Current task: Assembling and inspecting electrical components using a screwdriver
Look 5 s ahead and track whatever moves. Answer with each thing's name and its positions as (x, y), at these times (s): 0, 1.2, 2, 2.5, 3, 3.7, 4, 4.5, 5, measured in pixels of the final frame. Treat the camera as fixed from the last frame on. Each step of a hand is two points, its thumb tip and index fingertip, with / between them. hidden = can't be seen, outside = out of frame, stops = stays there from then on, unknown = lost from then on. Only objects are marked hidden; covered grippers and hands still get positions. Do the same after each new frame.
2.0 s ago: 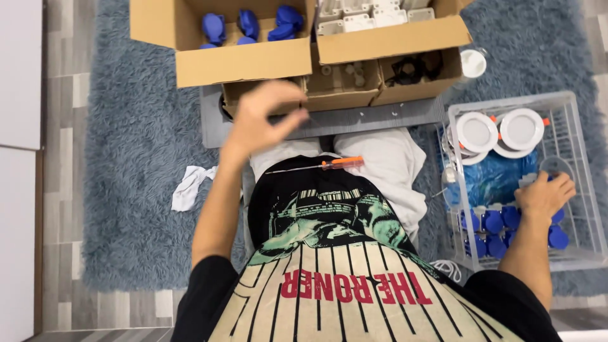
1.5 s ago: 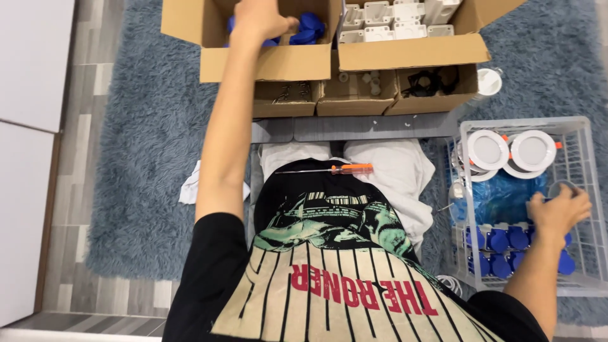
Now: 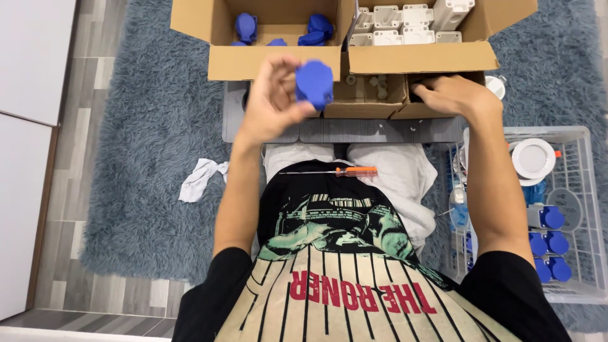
blue socket cover: (314, 84) (347, 133) (346, 131) (352, 124) stops
black rubber gasket: hidden hidden (442, 97) (363, 137) (359, 134) (353, 122) stops
left hand: (311, 114)/(298, 62) (351, 150)/(353, 123) (357, 146)/(351, 117) (357, 145)/(361, 144) (345, 137)/(347, 138) (342, 127)/(344, 128) (344, 128)/(346, 129) (344, 130)/(345, 132) (346, 134)/(345, 135)
right hand: (422, 89)/(430, 95) (442, 98)/(429, 97) (437, 102)/(446, 83) (377, 140)/(372, 130) (367, 141)/(368, 138) (364, 125)/(363, 124) (363, 127)/(362, 126) stops

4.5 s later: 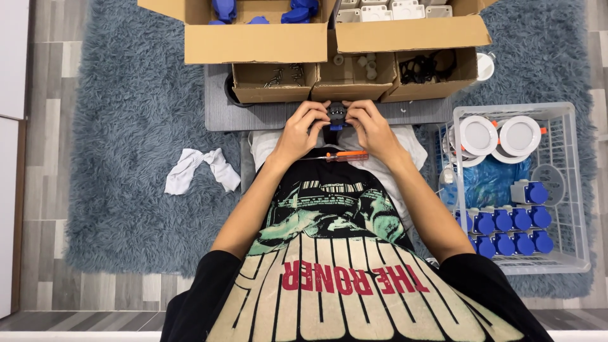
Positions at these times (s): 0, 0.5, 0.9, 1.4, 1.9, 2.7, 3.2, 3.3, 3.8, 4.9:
blue socket cover: (336, 116) (337, 115) (336, 114) (336, 114) (337, 116) (333, 120) (332, 119) (331, 119) (327, 122) (321, 147)
white socket housing: hidden hidden hidden hidden hidden outside outside outside outside (337, 131)
left hand: (328, 119)/(329, 120) (330, 123)/(329, 124) (337, 131)/(325, 114) (337, 133)/(322, 103) (337, 135)/(326, 102) (334, 136)/(326, 100) (332, 136)/(326, 99) (333, 136)/(326, 100) (328, 140)/(326, 108) (336, 161)/(317, 126)
right hand: (347, 116)/(347, 117) (348, 119)/(344, 118) (347, 121)/(345, 120) (349, 122)/(347, 121) (351, 129)/(349, 126) outside outside outside outside (322, 151)/(332, 117)

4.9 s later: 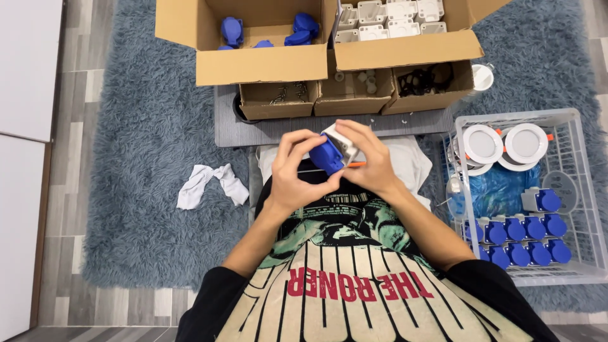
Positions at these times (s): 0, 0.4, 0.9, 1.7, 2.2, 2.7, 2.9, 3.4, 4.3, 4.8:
blue socket cover: (327, 156) (330, 152) (325, 155) (297, 154) (297, 153) (295, 151) (293, 151) (292, 149) (298, 154) (321, 164)
white socket housing: (343, 143) (343, 139) (337, 145) (311, 144) (313, 144) (312, 143) (309, 143) (304, 139) (307, 141) (318, 146)
small white threaded plug: hidden hidden hidden hidden hidden (343, 87) (344, 106) (319, 146) (322, 148) hidden
left hand: (342, 170)/(323, 137) (345, 163)/(324, 134) (337, 168)/(320, 135) (309, 152)/(306, 129) (308, 149)/(308, 129) (304, 150)/(304, 129) (301, 144)/(301, 127) (297, 141)/(299, 126) (316, 153)/(307, 130) (340, 165)/(322, 135)
right hand: (329, 161)/(337, 129) (334, 154)/(340, 129) (322, 168)/(331, 135) (327, 91)/(341, 103) (325, 99)/(332, 110) (343, 91)/(341, 83) (343, 111)/(338, 103) (319, 157)/(317, 149) (326, 151)/(325, 149) (333, 138)/(333, 146)

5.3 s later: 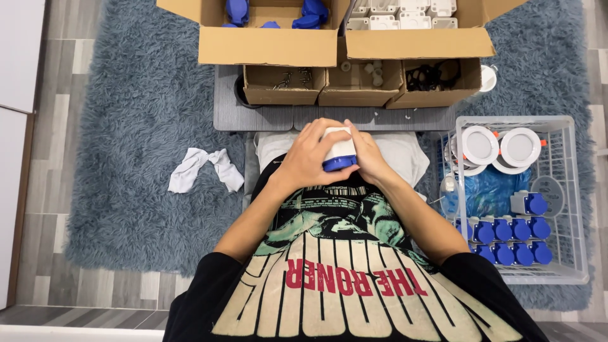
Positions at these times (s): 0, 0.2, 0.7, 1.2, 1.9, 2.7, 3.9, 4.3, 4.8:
orange-handled screwdriver: (346, 160) (346, 160) (346, 160) (343, 159) (406, 111) (337, 82) (389, 71) (399, 67) (416, 64)
blue socket cover: (339, 162) (331, 153) (328, 141) (314, 118) (321, 112) (333, 118) stops
white socket housing: (339, 143) (334, 136) (328, 126) (315, 129) (317, 127) (330, 132) stops
small metal screw: hidden hidden hidden hidden hidden hidden (292, 89) (295, 80) (297, 75)
left hand: (352, 166)/(349, 135) (348, 162)/(340, 129) (345, 142)/(333, 116) (326, 133)/(315, 101) (332, 124)/(313, 103) (344, 139)/(332, 103) (294, 101)/(285, 76) (297, 86)/(298, 74) (295, 81)/(293, 70)
right hand: (349, 118)/(338, 145) (353, 123)/(344, 147) (352, 123)/(337, 149) (349, 168)/(345, 155) (440, 104)/(450, 93) (334, 86)/(347, 62) (384, 66)/(413, 43) (405, 62)/(437, 40) (428, 58)/(458, 39)

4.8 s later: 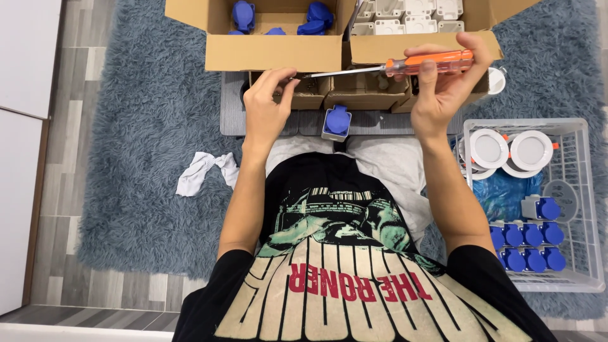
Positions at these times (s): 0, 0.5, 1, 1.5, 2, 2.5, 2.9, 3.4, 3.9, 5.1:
orange-handled screwdriver: (409, 66) (408, 73) (413, 77) (419, 65) (390, 64) (368, 60) (361, 63) (373, 66) (372, 61) (368, 76)
small metal screw: (298, 78) (302, 86) (310, 99) (346, 109) (347, 109) (342, 112) (342, 113) (346, 113) (347, 112) (342, 115)
left hand: (297, 84)/(295, 73) (305, 91)/(300, 82) (313, 106)/(307, 96) (339, 137)/(333, 112) (348, 139)/(337, 110) stops
right hand: (428, 58)/(458, 39) (431, 65)/(459, 46) (428, 74)/(468, 44) (431, 55)/(477, 24) (390, 61)/(409, 31) (357, 65)/(368, 19) (366, 67)/(362, 17) (349, 57)/(366, 18) (358, 70)/(362, 26) (372, 86)/(356, 36)

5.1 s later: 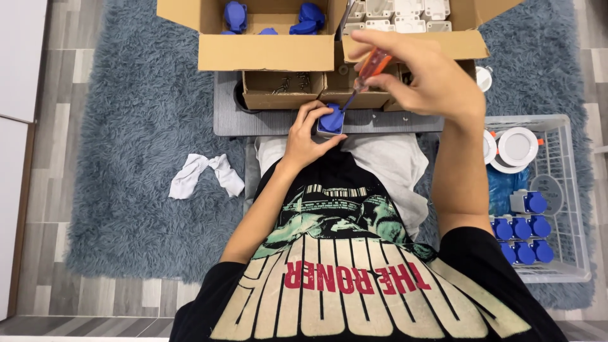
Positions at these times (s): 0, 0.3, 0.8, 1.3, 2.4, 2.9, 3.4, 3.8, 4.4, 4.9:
orange-handled screwdriver: (367, 72) (362, 67) (364, 71) (368, 83) (375, 75) (382, 65) (345, 76) (346, 76) (385, 85) (407, 101)
small cluster of metal screws: hidden hidden hidden hidden hidden hidden hidden hidden (301, 76) (300, 109)
left hand: (343, 137)/(331, 110) (343, 136)/(330, 110) (344, 136)/(330, 110) (344, 137)/(331, 110) (343, 137)/(329, 110) (341, 138)/(332, 110) (339, 137)/(331, 110) (348, 138)/(331, 113) (334, 129)/(324, 110) (301, 120)/(297, 98)
right hand: (370, 83)/(355, 33) (336, 61)/(355, 19) (357, 79)/(354, 41) (373, 89)/(359, 49) (364, 72)/(388, 37) (396, 64)/(424, 44) (346, 81)/(361, 66) (348, 81)/(363, 67) (393, 88)/(416, 79) (427, 98)/(457, 88)

